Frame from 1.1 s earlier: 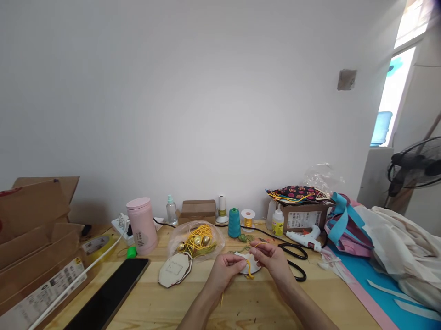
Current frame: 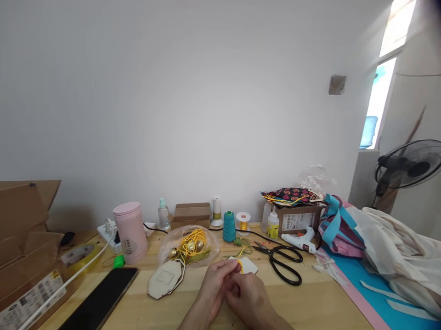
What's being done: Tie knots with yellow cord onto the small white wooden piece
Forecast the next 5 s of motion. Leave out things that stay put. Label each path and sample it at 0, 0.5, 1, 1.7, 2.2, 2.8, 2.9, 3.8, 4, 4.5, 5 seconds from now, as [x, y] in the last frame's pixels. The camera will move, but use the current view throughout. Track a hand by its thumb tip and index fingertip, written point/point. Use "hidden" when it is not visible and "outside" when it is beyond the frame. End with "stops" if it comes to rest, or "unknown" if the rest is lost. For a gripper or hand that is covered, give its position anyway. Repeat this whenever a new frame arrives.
left hand: [239, 260]/[240, 266] [237, 259]/[238, 261] [236, 258]/[237, 264] [234, 256]/[233, 260] [238, 258]/[238, 263] [241, 263]/[241, 265] [241, 264]/[243, 265] [240, 262]/[240, 264] [235, 255]/[237, 264] [231, 256]/[233, 254] [238, 256]/[241, 254]
right hand: [232, 288]/[227, 296] [240, 261]/[238, 259] [236, 267]/[229, 269] [271, 237]/[269, 247] [238, 263]/[235, 259] [240, 259]/[240, 264] [240, 259]/[242, 264] [243, 256]/[244, 265] [249, 250]/[251, 258] [241, 258]/[242, 265] [236, 267]/[237, 269]

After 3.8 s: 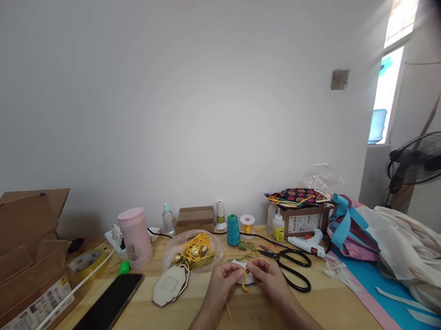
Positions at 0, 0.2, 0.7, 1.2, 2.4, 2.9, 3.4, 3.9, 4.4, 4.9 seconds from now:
yellow cord: [245, 273] [251, 269] [245, 272] [242, 270] [245, 274] [245, 263] [244, 267] [259, 271] [244, 263] [249, 263]
left hand: [245, 269]/[244, 271] [239, 261]/[242, 271] [235, 262]/[237, 260] [242, 263]/[245, 261] [249, 274]/[253, 279] [248, 267]/[250, 269] [248, 268]/[247, 273] [256, 278]/[256, 283] [253, 269]/[253, 273] [253, 270]/[250, 272]
right hand: [247, 263]/[248, 272] [253, 256]/[256, 265] [244, 265]/[246, 272] [240, 274]/[242, 276] [248, 268]/[246, 262] [243, 264]/[244, 264] [275, 242]/[272, 235] [258, 248]/[255, 246] [247, 264]/[243, 265] [255, 254]/[251, 253]

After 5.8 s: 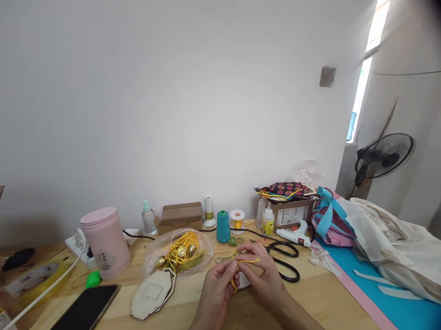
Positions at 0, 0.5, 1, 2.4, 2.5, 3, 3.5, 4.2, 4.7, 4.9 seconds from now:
right hand: [241, 263]/[234, 260] [246, 260]/[241, 258] [243, 256]/[242, 256] [243, 258]/[241, 259] [238, 269]/[231, 267] [242, 263]/[235, 260] [242, 265]/[234, 265] [243, 261]/[239, 262] stops

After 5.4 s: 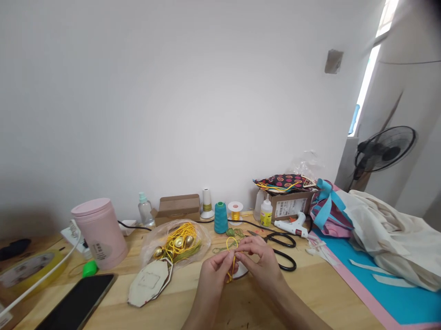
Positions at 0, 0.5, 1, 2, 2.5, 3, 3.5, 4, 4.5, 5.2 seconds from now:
left hand: [234, 252]/[239, 265] [234, 254]/[238, 254] [239, 257]/[240, 258] [235, 254]/[235, 254] [235, 254]/[238, 254] [237, 256]/[242, 260] [238, 258]/[241, 261] [239, 259]/[242, 261] [231, 253]/[233, 255] [230, 252]/[233, 251]
right hand: [237, 253]/[234, 252] [238, 252]/[234, 253] [235, 255]/[237, 248] [236, 254]/[236, 253] [239, 256]/[237, 262] [236, 255]/[236, 260] [235, 255]/[236, 255] [238, 254]/[241, 258] [232, 259]/[232, 263] [235, 257]/[231, 261]

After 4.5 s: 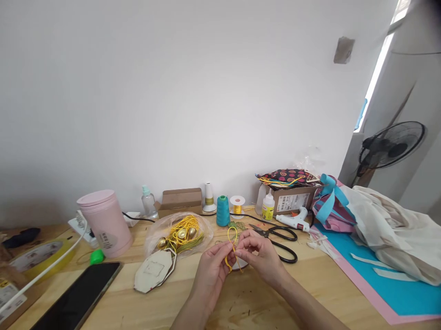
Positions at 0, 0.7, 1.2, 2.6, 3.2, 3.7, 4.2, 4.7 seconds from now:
left hand: [233, 244]/[235, 246] [232, 243]/[235, 242] [233, 244]/[230, 237] [237, 243]/[231, 229] [233, 242]/[230, 234] [236, 244]/[234, 241] [237, 244]/[235, 242] [235, 245]/[230, 238]
right hand: [234, 250]/[235, 254] [238, 248]/[233, 252] [237, 252]/[234, 258] [239, 243]/[242, 244] [270, 222]/[263, 241] [268, 222]/[268, 249] [268, 224]/[281, 260] [249, 238]/[260, 254]

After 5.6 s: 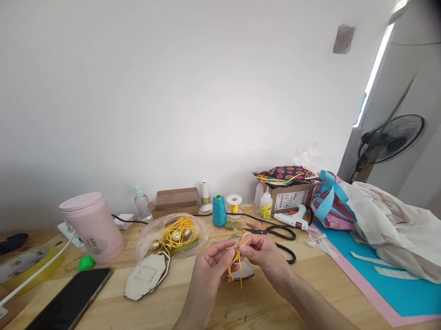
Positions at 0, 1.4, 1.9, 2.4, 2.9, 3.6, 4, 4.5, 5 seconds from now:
yellow cord: [237, 254] [228, 247] [226, 249] [235, 252] [235, 252] [235, 255] [234, 252] [234, 253] [236, 260]
left hand: [234, 250]/[236, 243] [227, 246]/[231, 252] [226, 247]/[229, 249] [233, 251]/[237, 249] [234, 251]/[236, 245] [235, 253]/[239, 245] [235, 253]/[240, 251] [234, 252]/[239, 252] [237, 255]/[243, 250]
right hand: [240, 245]/[242, 255] [236, 252]/[237, 264] [238, 245]/[237, 253] [236, 248]/[235, 249] [236, 247]/[235, 251] [235, 249]/[236, 249] [235, 249]/[235, 250] [234, 251]/[232, 250] [237, 247]/[236, 256]

